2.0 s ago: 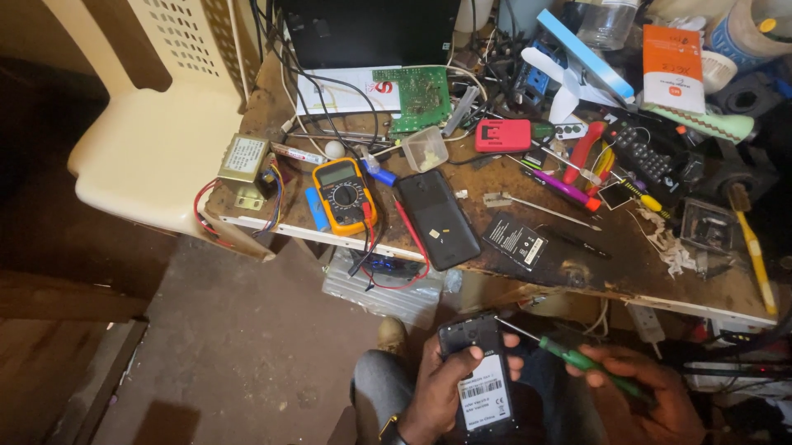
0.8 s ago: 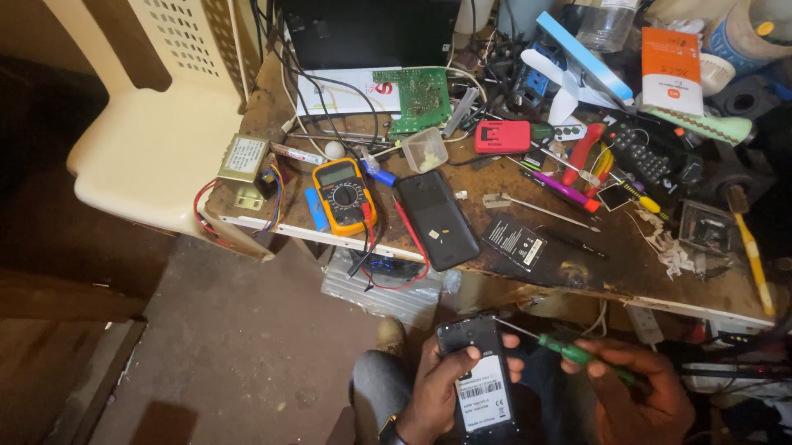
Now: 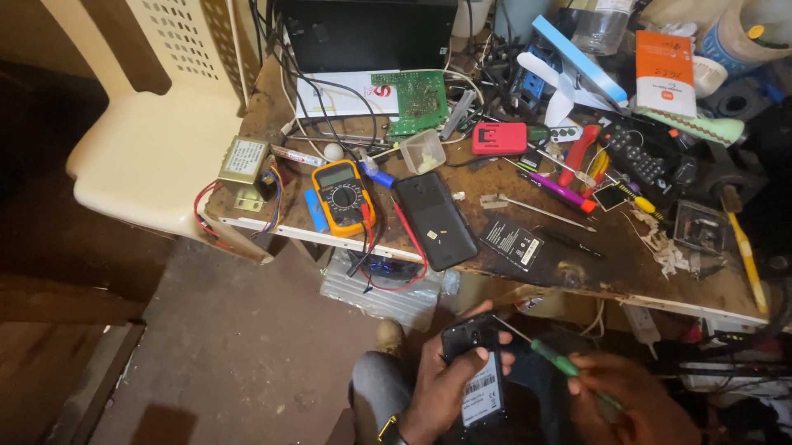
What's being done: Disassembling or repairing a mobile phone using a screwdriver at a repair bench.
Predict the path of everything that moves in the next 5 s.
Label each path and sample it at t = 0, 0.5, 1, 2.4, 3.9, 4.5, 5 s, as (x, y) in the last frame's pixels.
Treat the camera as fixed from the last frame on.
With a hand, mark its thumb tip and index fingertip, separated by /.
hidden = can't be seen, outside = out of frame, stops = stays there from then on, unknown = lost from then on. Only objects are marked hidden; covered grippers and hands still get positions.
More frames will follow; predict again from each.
black smartphone with white barcode label: (476, 373) (475, 373) (474, 370) (464, 367) (457, 363) (464, 367) (466, 366)
green-handled screwdriver: (561, 363) (555, 356) (552, 349) (535, 332) (509, 321) (494, 270) (502, 272)
left hand: (488, 350)/(487, 306) (490, 353)/(490, 309) (488, 345)/(485, 306) (477, 338)/(472, 300) (458, 324)/(453, 299) (447, 324)/(473, 326) (432, 317)/(484, 319)
right hand: (592, 412)/(578, 380) (565, 374)/(560, 366) (558, 370)/(564, 346) (534, 342)/(543, 319) (505, 328)/(508, 302) (496, 280)/(499, 260) (504, 285)/(513, 266)

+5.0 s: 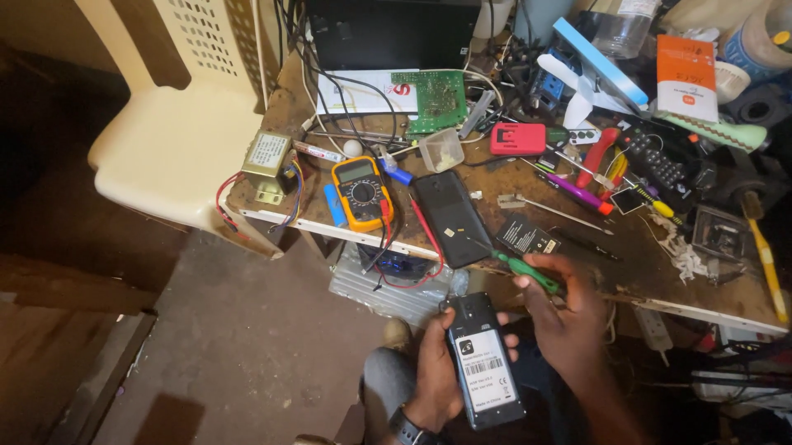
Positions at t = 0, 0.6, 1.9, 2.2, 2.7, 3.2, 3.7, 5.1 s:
green-handled screwdriver: (522, 268) (551, 353) (572, 351) (571, 352) (572, 357) stops
left hand: (449, 311)/(501, 316) (453, 315)/(495, 301) (484, 325)/(490, 302) (484, 326)/(489, 303) (486, 325)/(495, 304) stops
right hand: (524, 281)/(533, 263) (561, 354)/(572, 342) (582, 363)/(605, 351) (582, 365)/(602, 352) (582, 369)/(603, 357) (586, 380)/(601, 362) (589, 369)/(610, 352) (593, 374)/(614, 358)

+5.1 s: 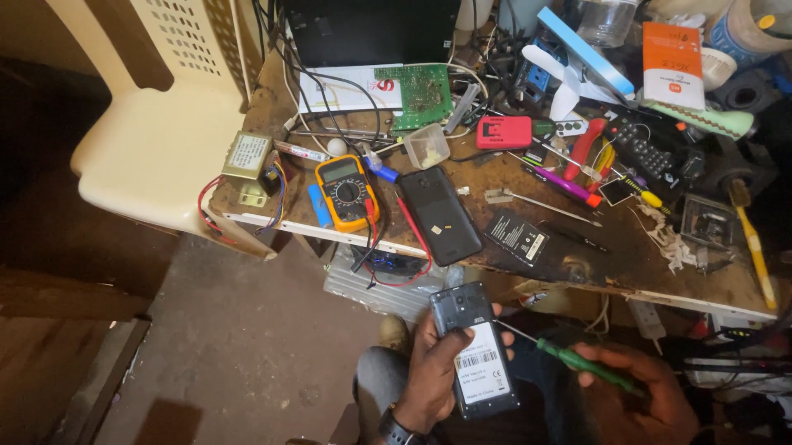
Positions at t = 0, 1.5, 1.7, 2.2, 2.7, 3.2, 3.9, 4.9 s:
green-handled screwdriver: (566, 356) (552, 369) (562, 366) (564, 363) (561, 366) (557, 369) (552, 359) (542, 349)
right hand: (581, 371)/(601, 354) (568, 388)/(580, 371) (578, 387)/(592, 370) (579, 386)/(592, 367) (571, 387)/(578, 372) (576, 404)/(575, 377) (559, 377)/(564, 348) (543, 364)/(551, 339)

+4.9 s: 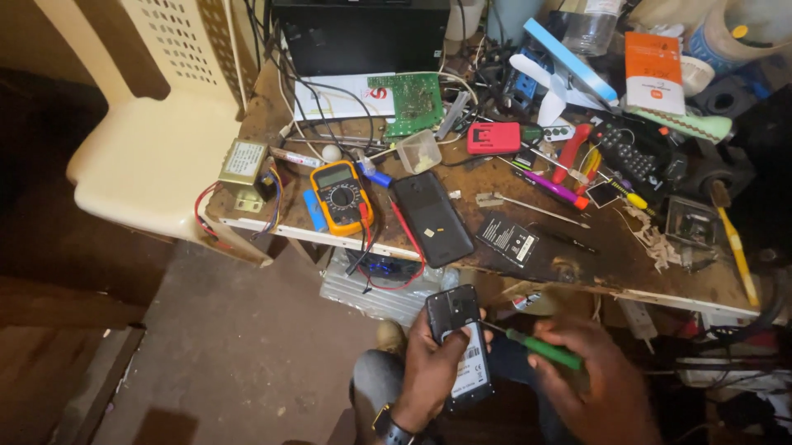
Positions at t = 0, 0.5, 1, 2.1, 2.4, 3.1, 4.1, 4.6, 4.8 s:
black smartphone with white barcode label: (462, 347) (461, 347) (462, 348) (460, 346) (465, 351) (467, 352) (468, 351) (471, 351) (477, 353)
green-handled screwdriver: (533, 345) (530, 340) (531, 344) (530, 342) (534, 364) (539, 358) (541, 362) (547, 364) (546, 366)
left hand: (470, 326)/(468, 305) (471, 325)/(470, 306) (471, 328)/(471, 307) (469, 326)/(466, 306) (474, 328)/(467, 306) (462, 346)/(479, 310) (470, 332)/(477, 310) (467, 352)/(480, 307) (476, 350)/(487, 310)
right hand: (534, 359)/(542, 335) (529, 352)/(540, 334) (526, 354)/(540, 339) (527, 355)/(539, 336) (534, 371)/(550, 364) (546, 367)/(563, 363) (550, 374)/(563, 364) (557, 375)/(570, 365) (559, 375)/(574, 367)

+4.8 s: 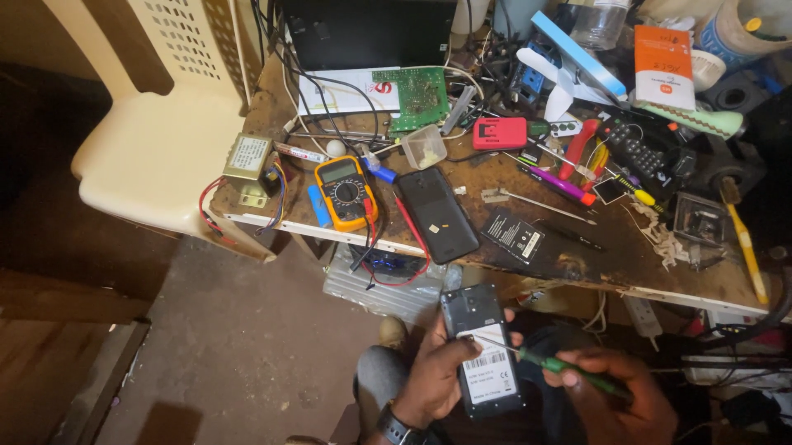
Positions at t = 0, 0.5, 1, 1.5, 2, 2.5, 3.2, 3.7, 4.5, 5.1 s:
green-handled screwdriver: (552, 365) (545, 367) (545, 369) (545, 370) (545, 374) (522, 385) (529, 376) (525, 366) (516, 356) (516, 356)
left hand: (482, 348)/(493, 308) (493, 355)/(503, 311) (494, 355)/(501, 312) (498, 351)/(500, 312) (497, 350)/(501, 312) (496, 343)/(492, 295) (498, 342)/(489, 294) (492, 335)/(486, 294) (485, 338)/(481, 295) (483, 339)/(491, 306)
right hand: (565, 374)/(580, 366) (561, 373)/(572, 367) (555, 378)/(570, 368) (556, 381)/(571, 370) (554, 387)/(569, 375) (542, 413)/(531, 406) (533, 393)/(533, 374) (528, 379)/(533, 360) (513, 369)/(526, 345) (512, 370)/(525, 350)

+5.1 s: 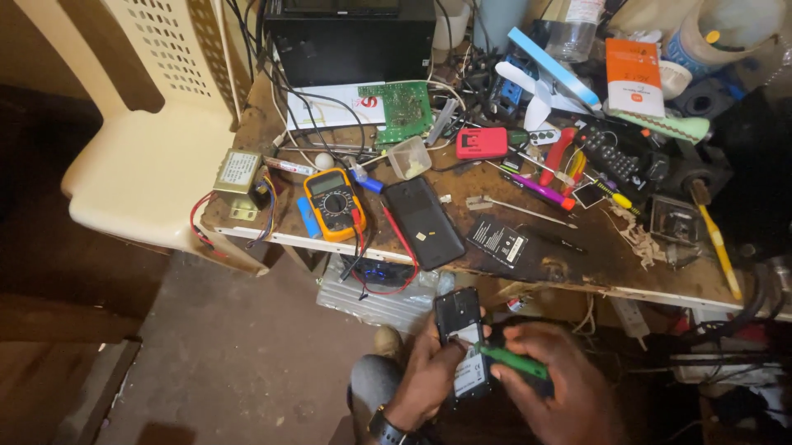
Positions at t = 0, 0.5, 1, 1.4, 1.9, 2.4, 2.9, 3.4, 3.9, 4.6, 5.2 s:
black smartphone with white barcode label: (464, 346) (465, 348) (462, 347) (462, 347) (469, 352) (472, 355) (475, 357) (476, 357) stops
green-handled screwdriver: (502, 356) (505, 358) (499, 356) (501, 352) (530, 335) (721, 138) (717, 145) (713, 151) (729, 152) (560, 330) (527, 334)
right hand: (499, 370)/(512, 349) (501, 367)/(512, 351) (491, 368)/(505, 351) (492, 363)/(507, 344) (568, 324)/(553, 309) (753, 115)/(748, 114) (714, 145)/(735, 141) (716, 156)/(733, 145) (733, 152)/(744, 145) (588, 337)/(610, 326) (544, 347)/(564, 337)

